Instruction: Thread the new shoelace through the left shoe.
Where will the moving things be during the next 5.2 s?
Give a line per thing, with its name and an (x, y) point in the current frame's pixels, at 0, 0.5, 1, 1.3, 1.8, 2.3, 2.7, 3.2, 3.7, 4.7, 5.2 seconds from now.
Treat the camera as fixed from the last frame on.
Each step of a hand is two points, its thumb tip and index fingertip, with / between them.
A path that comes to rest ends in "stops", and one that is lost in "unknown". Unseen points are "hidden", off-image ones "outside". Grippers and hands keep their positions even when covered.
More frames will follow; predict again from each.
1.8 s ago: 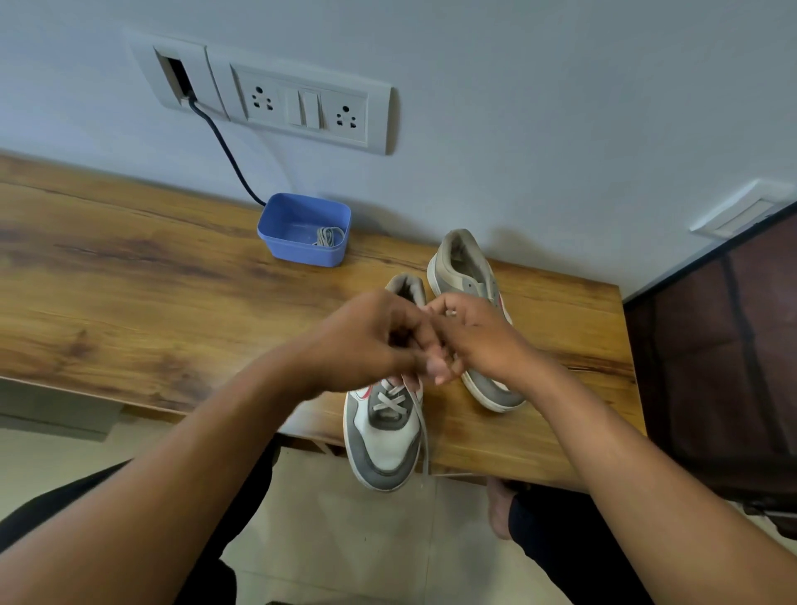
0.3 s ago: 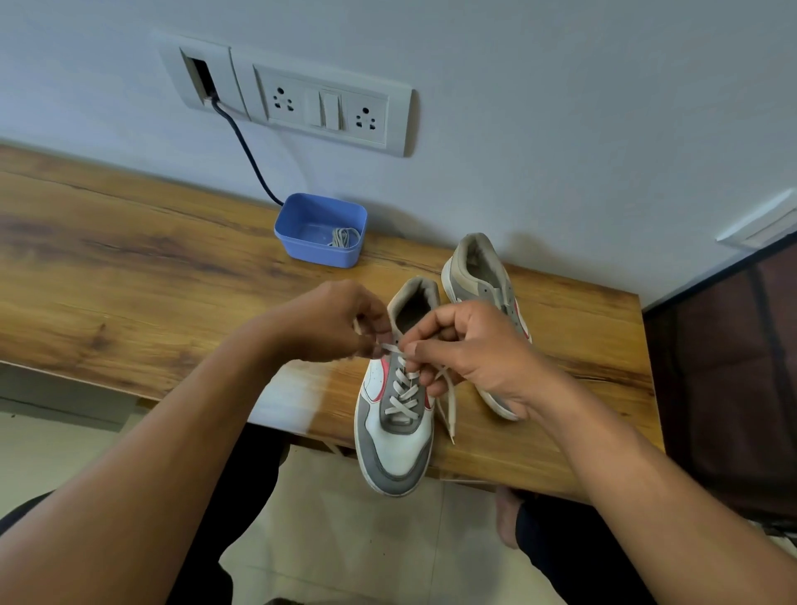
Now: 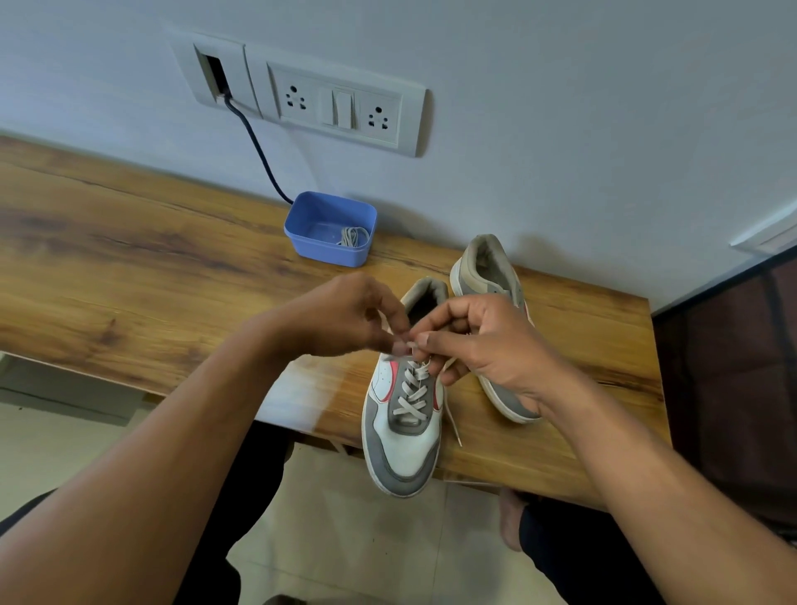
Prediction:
left hand: (397, 351)/(401, 340) (411, 335)/(405, 336) (415, 311)/(411, 311) (403, 312)/(395, 315) (396, 335)/(389, 343) (403, 337)/(393, 345) (408, 338)/(406, 342) (406, 341)/(411, 332) (408, 344)/(415, 332) (382, 329)/(404, 335) (394, 333)/(404, 335)
right hand: (427, 342)/(423, 338) (422, 333)/(421, 325) (426, 314)/(426, 301) (422, 312)/(424, 303) (420, 336)/(413, 335) (417, 336)/(410, 335) (417, 337)/(411, 335) (418, 333)/(410, 335) (425, 339)/(422, 349) (427, 329)/(423, 333) (409, 333)/(415, 339)

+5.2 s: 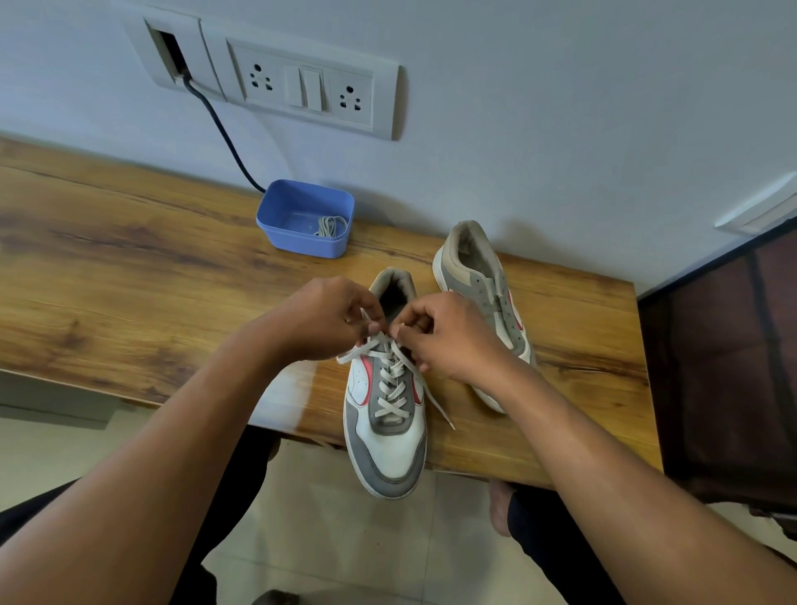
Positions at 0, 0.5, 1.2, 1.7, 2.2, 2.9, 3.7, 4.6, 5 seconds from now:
off-white shoelace: (390, 362) (393, 361) (392, 362) (393, 371) (395, 372) (394, 369) (395, 370) (406, 391) (399, 365)
left hand: (373, 326)/(384, 328) (370, 325)/(384, 327) (386, 330)/(367, 330) (368, 345)/(371, 356) (379, 350)/(373, 363) (364, 348)/(371, 354) (378, 349)/(386, 329) (420, 361)/(420, 356) (371, 292)/(369, 268)
right hand: (389, 326)/(395, 332) (406, 318)/(402, 307) (405, 315)/(400, 311) (390, 339)/(385, 335) (390, 330)/(391, 336) (390, 324)/(392, 335) (386, 329)/(403, 341) (441, 396)/(445, 402) (451, 375)/(450, 378)

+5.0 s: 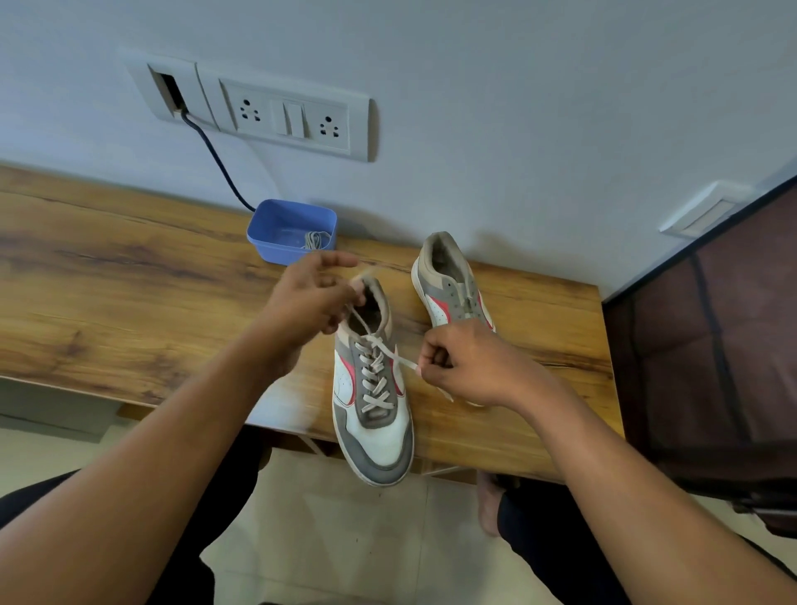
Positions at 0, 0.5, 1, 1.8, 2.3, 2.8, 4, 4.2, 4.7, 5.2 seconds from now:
off-white shoelace: (376, 359) (369, 358) (369, 353) (381, 354) (384, 354) (394, 372) (384, 362) (389, 373) stops
left hand: (348, 294)/(347, 272) (351, 340)/(346, 322) (347, 323)/(352, 316) (328, 343)/(322, 351) (358, 346)/(351, 357) (383, 376)/(384, 380) (346, 302)/(358, 302) (341, 293)/(344, 295) (339, 287)/(335, 297) (335, 292)/(330, 304)
right hand: (424, 369)/(424, 371) (382, 351)/(389, 346) (385, 323)/(394, 326) (427, 314)/(436, 327) (428, 314)/(433, 319) (396, 360)/(396, 353) (372, 305)/(367, 312) (366, 304)/(366, 315) (364, 302)/(361, 311) (373, 312)/(361, 318)

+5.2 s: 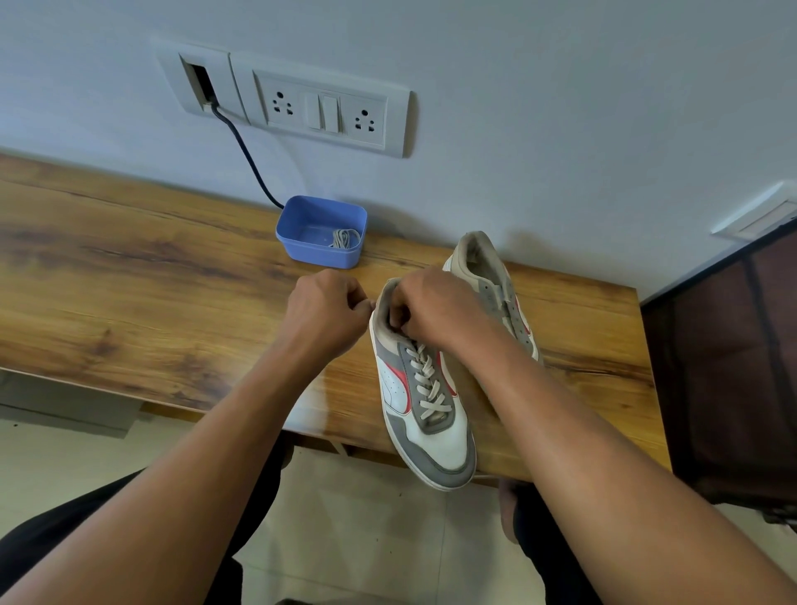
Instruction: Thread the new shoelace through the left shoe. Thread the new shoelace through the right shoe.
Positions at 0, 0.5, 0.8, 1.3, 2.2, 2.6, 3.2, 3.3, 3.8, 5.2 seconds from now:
grey and white sneaker: (421, 387) (422, 386) (423, 381) (401, 329) (402, 320) stops
grey and white sneaker: (496, 317) (496, 317) (499, 327) (483, 382) (476, 400) stops
off-white shoelace: (427, 380) (426, 379) (431, 379) (411, 314) stops
off-white shoelace: (345, 238) (345, 238) (345, 238) (345, 238) (337, 237) (332, 240) (464, 386) (471, 405) (498, 490) (533, 425)
left hand: (370, 295)/(364, 307) (392, 323)/(372, 319) (466, 408)/(407, 322) (416, 353)/(396, 258) (313, 278)/(300, 280) (305, 262)/(295, 271) (448, 382)/(452, 368) (443, 412)/(447, 405) (438, 456)/(441, 458) (491, 404)/(487, 415)
right hand: (408, 316)/(396, 322) (458, 284)/(447, 282) (479, 309)/(485, 271) (467, 365)/(492, 336) (346, 224)/(346, 209) (337, 211)/(332, 200) (469, 383)/(478, 356) (487, 404)/(487, 378) (535, 508)/(517, 494) (569, 461)/(567, 473)

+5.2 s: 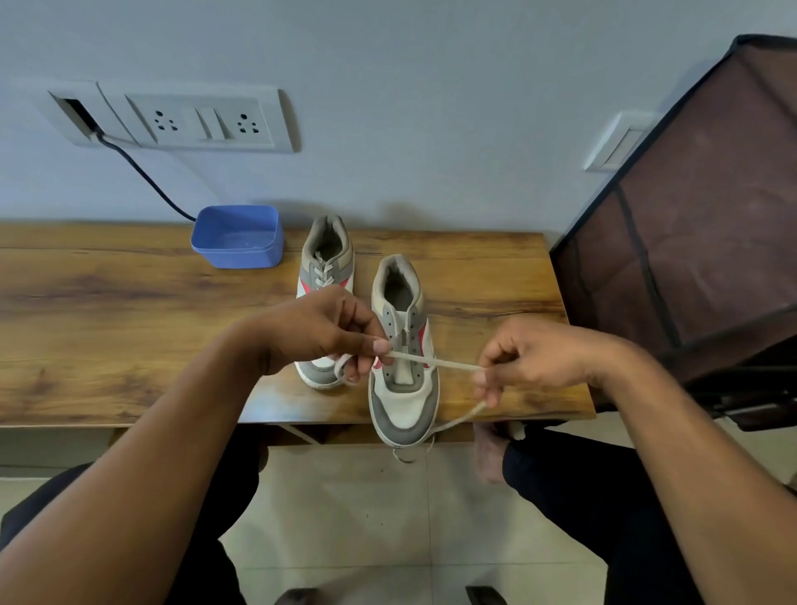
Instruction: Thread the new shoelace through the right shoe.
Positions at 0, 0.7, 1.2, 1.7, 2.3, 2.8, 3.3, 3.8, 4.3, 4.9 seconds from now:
off-white shoelace: (436, 363) (435, 373) (447, 404) (445, 426) (437, 429) (437, 428) (437, 426) (440, 420) stops
left hand: (388, 351)/(387, 361) (414, 354)/(419, 358) (398, 337)/(401, 332) (406, 377)/(409, 377) (397, 373)/(409, 372) (403, 377)/(410, 369) (409, 380)/(410, 369) (418, 367)/(415, 369) (400, 357)/(408, 359) (411, 370)/(417, 364)
right hand: (468, 386)/(469, 396) (432, 364)/(431, 371) (433, 350)/(435, 353) (438, 375)/(436, 379) (430, 377)/(433, 385) (423, 374)/(426, 377) (420, 378)/(426, 376) (414, 359)/(436, 367) stops

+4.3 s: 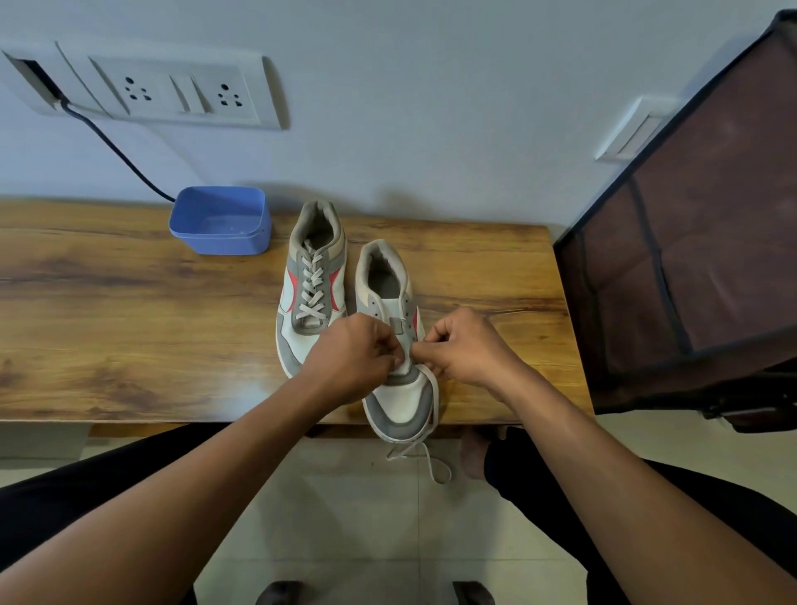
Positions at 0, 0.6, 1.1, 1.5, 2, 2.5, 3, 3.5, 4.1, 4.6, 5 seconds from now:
off-white shoelace: (431, 424) (429, 425) (429, 424) (427, 418) (417, 388) (413, 404) (418, 421) (420, 420) (420, 424) (419, 419) (421, 418)
left hand: (392, 358)/(400, 360) (403, 371)/(410, 366) (402, 363)/(402, 369) (386, 359)/(388, 367) (352, 365)/(351, 367) (367, 355)/(368, 360) (369, 357)/(395, 350) (357, 350)/(377, 343) (353, 350)/(387, 283) (361, 335)/(362, 313) (352, 354)/(347, 361)
right hand: (409, 353)/(427, 366) (409, 353)/(427, 367) (412, 351)/(426, 359) (409, 352)/(423, 359) (408, 356)/(419, 355) (381, 358)/(382, 351) (399, 369)/(398, 365) (388, 361)/(390, 357) (388, 359)/(385, 360) (396, 335)/(383, 313) (374, 336)/(378, 312)

